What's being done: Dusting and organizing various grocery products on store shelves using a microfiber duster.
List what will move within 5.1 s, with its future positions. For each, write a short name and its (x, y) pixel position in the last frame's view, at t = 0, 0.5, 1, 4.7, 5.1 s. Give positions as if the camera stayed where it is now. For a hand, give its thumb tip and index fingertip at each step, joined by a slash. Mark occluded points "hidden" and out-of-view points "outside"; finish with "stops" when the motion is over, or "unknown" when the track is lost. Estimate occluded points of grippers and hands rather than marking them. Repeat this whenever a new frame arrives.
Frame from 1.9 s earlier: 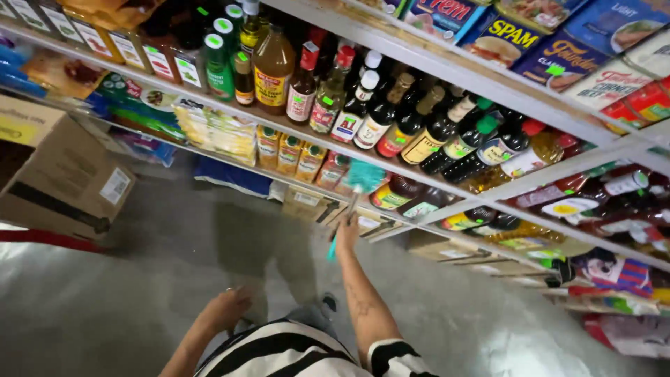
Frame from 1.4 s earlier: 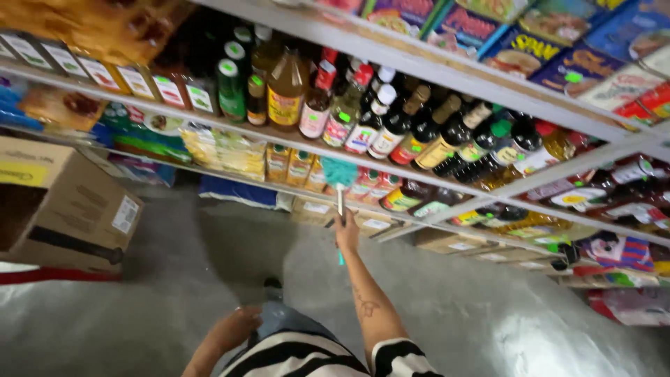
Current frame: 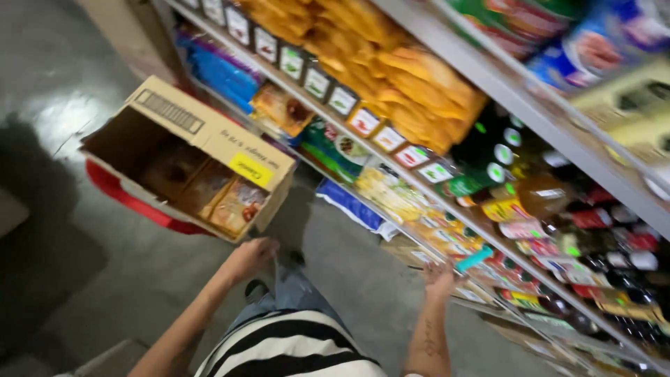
teal microfiber duster: (476, 258) (476, 258) (476, 258) (440, 312) (441, 347)
orange OldTown coffee packet: (238, 207) (238, 207) (238, 207) hidden (284, 236)
left hand: (273, 252)/(275, 248) (210, 191)/(206, 193) (222, 218)/(219, 221) unknown
right hand: (449, 261)/(453, 259) (318, 211)/(315, 201) (231, 221)/(229, 216) (336, 355)/(333, 348) outside

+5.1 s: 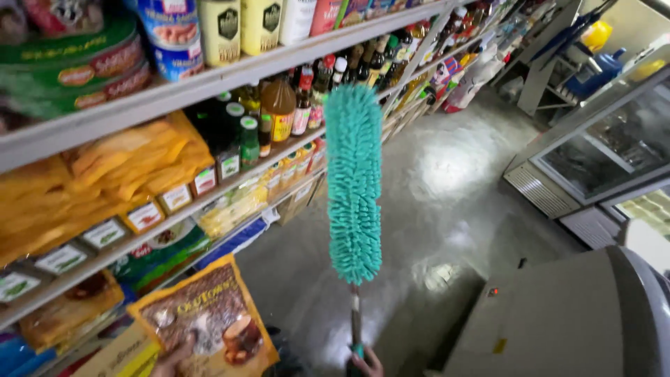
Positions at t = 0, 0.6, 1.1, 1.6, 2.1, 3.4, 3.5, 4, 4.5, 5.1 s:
teal microfiber duster: (355, 209) (272, 247) (176, 364) (176, 315) (185, 345) outside outside (135, 326) outside (137, 326)
orange OldTown coffee packet: (209, 327) (168, 341) outside outside outside outside outside outside outside outside
left hand: (188, 353)/(194, 337) (139, 342)/(148, 327) outside outside outside outside outside outside outside outside
right hand: (350, 366)/(351, 354) (303, 322)/(303, 312) (248, 358)/(249, 346) (244, 341)/(260, 328) (260, 343)/(260, 333) (212, 364)/(224, 344) (214, 368)/(211, 344) (193, 343)/(214, 328) (209, 353)/(207, 338) (209, 339)/(219, 322)

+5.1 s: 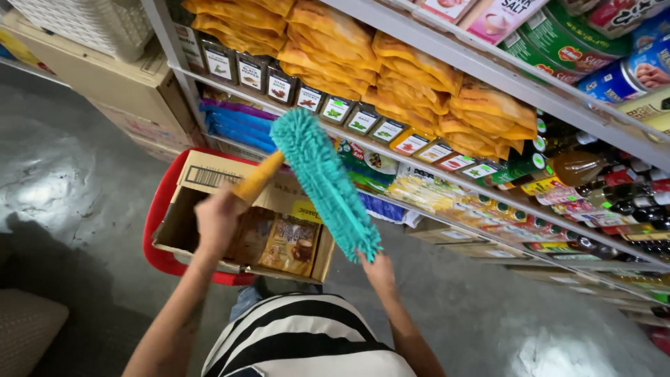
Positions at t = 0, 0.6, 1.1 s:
teal microfiber duster: (334, 199) (327, 217) (325, 212)
orange OldTown coffee packet: (256, 180) (262, 205) (260, 208)
left hand: (233, 198)/(238, 187) (250, 207)/(243, 195) (249, 211)/(242, 199)
right hand: (356, 250)/(364, 248) (350, 264)/(363, 265) (347, 252)/(360, 250)

